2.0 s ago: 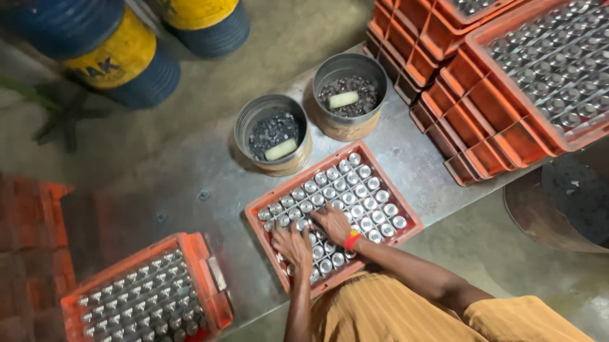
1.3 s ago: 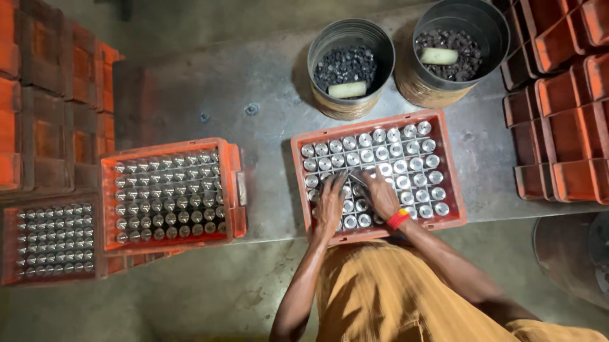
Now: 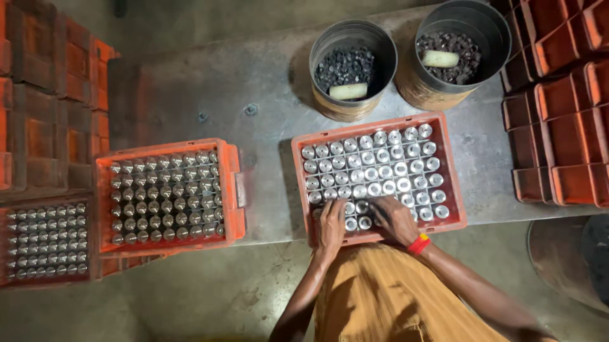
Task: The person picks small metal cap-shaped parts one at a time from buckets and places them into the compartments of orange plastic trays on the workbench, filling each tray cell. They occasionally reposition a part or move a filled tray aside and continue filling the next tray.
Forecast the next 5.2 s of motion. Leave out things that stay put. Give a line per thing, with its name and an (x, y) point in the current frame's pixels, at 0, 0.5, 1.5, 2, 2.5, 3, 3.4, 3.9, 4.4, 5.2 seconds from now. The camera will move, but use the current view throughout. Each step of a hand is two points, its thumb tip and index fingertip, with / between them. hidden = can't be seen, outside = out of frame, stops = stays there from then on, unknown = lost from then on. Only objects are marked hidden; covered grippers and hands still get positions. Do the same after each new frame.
shiny steel cylinder: hidden hidden hidden hidden hidden hidden hidden hidden (387, 165) (416, 169)
left hand: (346, 208)/(345, 198) (330, 195)/(324, 187) (350, 229)/(352, 218) (352, 215)/(345, 211) (347, 205)/(340, 195) (369, 161)/(352, 152) (343, 148)/(340, 148) (346, 167)/(343, 164) (368, 166)/(362, 158) (347, 158)/(357, 160)
right hand: (369, 211)/(365, 200) (371, 199)/(374, 195) (366, 228)/(364, 222) (385, 200)/(384, 200) (381, 197)/(376, 188) (372, 160)/(370, 152) (376, 161)/(376, 155) (382, 167)/(391, 157) (389, 170)/(385, 154) (414, 168)/(412, 160)

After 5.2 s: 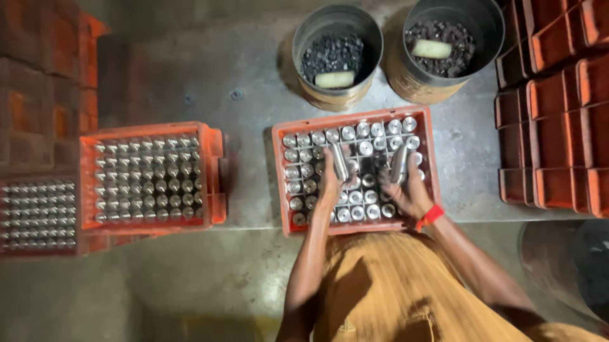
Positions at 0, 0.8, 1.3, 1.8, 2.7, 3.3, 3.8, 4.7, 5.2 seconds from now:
shiny steel cylinder: (400, 163) (381, 162) hidden hidden hidden hidden hidden hidden hidden
shiny steel cylinder: hidden hidden hidden hidden (381, 196) (367, 177) (358, 178) hidden hidden
shiny steel cylinder: hidden hidden hidden hidden (342, 197) (354, 197) (358, 204) hidden hidden
shiny steel cylinder: hidden hidden hidden hidden hidden hidden hidden (389, 212) (377, 209)
left hand: (330, 149)/(342, 151) (360, 163)/(345, 157) (351, 172)/(345, 164) (357, 191)/(346, 181) (349, 195)/(345, 188) (363, 201)/(353, 193) (362, 210)/(358, 192) (356, 212)/(351, 205) (359, 225)/(362, 211)
right hand: (397, 162)/(396, 153) (367, 187)/(366, 179) (384, 179)/(389, 166) (367, 202)/(370, 194) (374, 209)/(373, 192) (371, 181)/(373, 172) (363, 190)/(361, 178) (394, 212)/(392, 205) (384, 222)/(378, 214)

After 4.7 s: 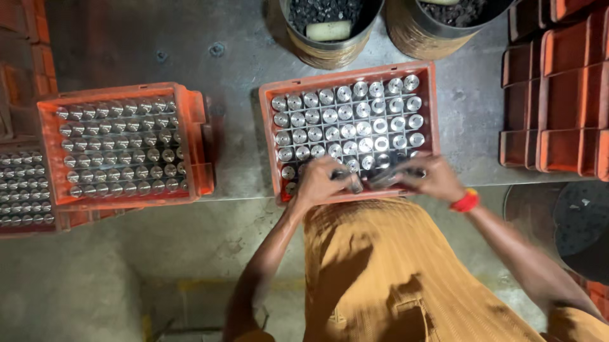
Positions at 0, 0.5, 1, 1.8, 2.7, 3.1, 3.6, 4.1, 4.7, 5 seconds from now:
shiny steel cylinder: (385, 179) (373, 175) hidden hidden hidden hidden hidden hidden hidden hidden
shiny steel cylinder: hidden hidden hidden (368, 112) (361, 139) (359, 128) hidden hidden hidden hidden
shiny steel cylinder: hidden hidden hidden (393, 112) (415, 140) (395, 124) hidden hidden hidden hidden
shiny steel cylinder: hidden hidden hidden hidden hidden (360, 143) (373, 146) (359, 143) hidden hidden
shiny steel cylinder: hidden hidden hidden hidden hidden (398, 142) (422, 144) (395, 140) hidden hidden
shiny steel cylinder: hidden hidden hidden hidden hidden hidden hidden hidden (427, 156) (397, 163)
left hand: (351, 179)/(346, 172) (354, 192)/(357, 178) (382, 110)/(366, 95) (374, 124)/(375, 103) (362, 125)/(367, 123) (372, 145)/(376, 134) (371, 141)/(362, 134) (373, 157)/(379, 146) (371, 149)/(368, 143) (371, 177)/(367, 161)
right hand: (391, 179)/(389, 171) (380, 189)/(374, 181) (387, 110)/(393, 100) (397, 123)/(396, 104) (419, 121)/(411, 123) (400, 144)/(401, 134) (432, 137)/(430, 128) (406, 161)/(402, 144) (449, 139)/(432, 132) (399, 174)/(407, 157)

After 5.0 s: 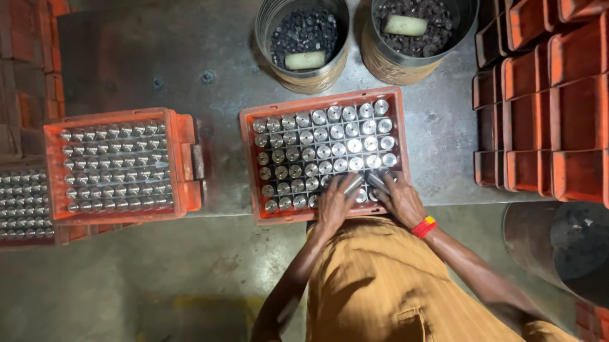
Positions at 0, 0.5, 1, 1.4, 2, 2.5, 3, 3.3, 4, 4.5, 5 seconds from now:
shiny steel cylinder: hidden hidden (408, 187) (383, 191) (375, 195) hidden hidden hidden hidden hidden hidden
shiny steel cylinder: hidden hidden hidden hidden hidden hidden hidden hidden hidden (402, 170) (389, 144)
left hand: (353, 195)/(350, 180) (352, 195)/(360, 187) (348, 176)/(342, 171) (362, 200)/(371, 188) (387, 178)/(388, 166) (386, 168)/(386, 159) (385, 165)/(388, 162) (385, 175)/(394, 159) (394, 142)/(383, 130) (385, 138)/(380, 127) (354, 140)/(354, 131)
right hand: (378, 192)/(385, 176) (377, 200)/(376, 191) (402, 183)/(398, 171) (393, 196)/(387, 186) (403, 200)/(397, 191) (396, 199)/(402, 187) (391, 197)/(399, 187) (393, 197)/(395, 179) (383, 162)/(390, 149) (394, 174)/(401, 161) (387, 145)/(393, 133)

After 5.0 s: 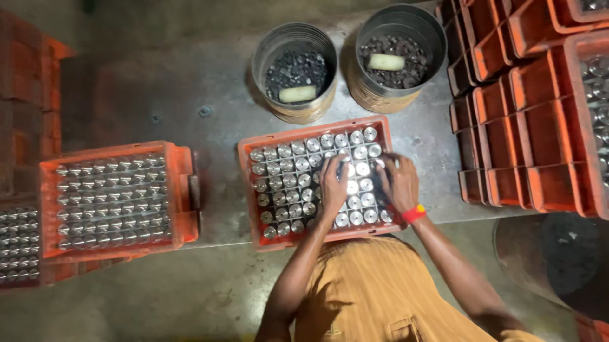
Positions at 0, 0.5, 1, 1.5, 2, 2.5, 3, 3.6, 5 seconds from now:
pale yellow plastic cylinder: (385, 62) (385, 62) (385, 62) (385, 62) (385, 62) (385, 62) (385, 62) (377, 61) (366, 72)
handful of small dark metal caps: hidden hidden hidden hidden hidden hidden hidden (394, 67) (281, 224)
shiny steel cylinder: (375, 150) (397, 152) (377, 154) (375, 150) (375, 150) (375, 150) (375, 150) (375, 150) hidden
left hand: (346, 165)/(346, 157) (259, 196)/(239, 194) (267, 198)/(253, 196) (270, 196)/(253, 191) (257, 195)/(236, 192) (252, 194)/(235, 194) (251, 194)/(237, 193) (250, 191)/(237, 190) (294, 210)/(298, 206)
right hand: (378, 168)/(382, 157) (408, 144)/(400, 138) (383, 167)/(381, 149) (375, 180)/(390, 159) (374, 88)/(376, 79) (371, 107)/(364, 95) (366, 70)/(362, 71) (370, 61)/(378, 59) (266, 223)/(267, 220)

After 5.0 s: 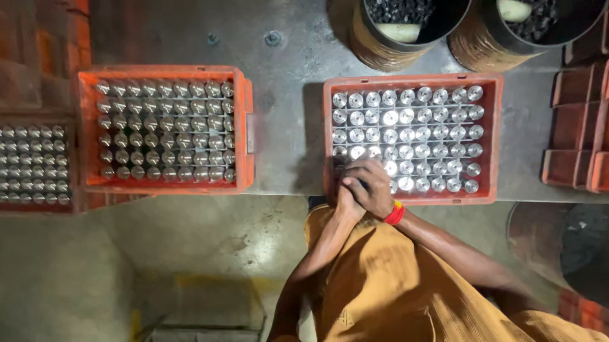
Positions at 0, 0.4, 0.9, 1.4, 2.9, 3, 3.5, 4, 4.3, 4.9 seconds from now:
handful of small dark metal caps: (352, 181) (360, 189) (360, 191) (312, 198) (335, 203) (335, 203) (363, 192) (343, 197) (345, 199) (363, 197)
left hand: (358, 168)/(365, 164) (357, 171)/(364, 168) (355, 172)/(363, 171) (299, 187)/(308, 185) (328, 187)/(336, 190) (328, 187)/(336, 190) (355, 172)/(365, 178) (338, 183)/(348, 181) (341, 184)/(348, 180) (362, 179)/(371, 178)
right hand: (346, 178)/(348, 175) (353, 189)/(353, 185) (371, 164)/(366, 171) (366, 175)/(367, 175) (364, 183)/(362, 181) (362, 183)/(362, 179) (376, 179)/(375, 171) (386, 187)/(385, 181) (369, 185)/(373, 182) (393, 180)/(392, 170)

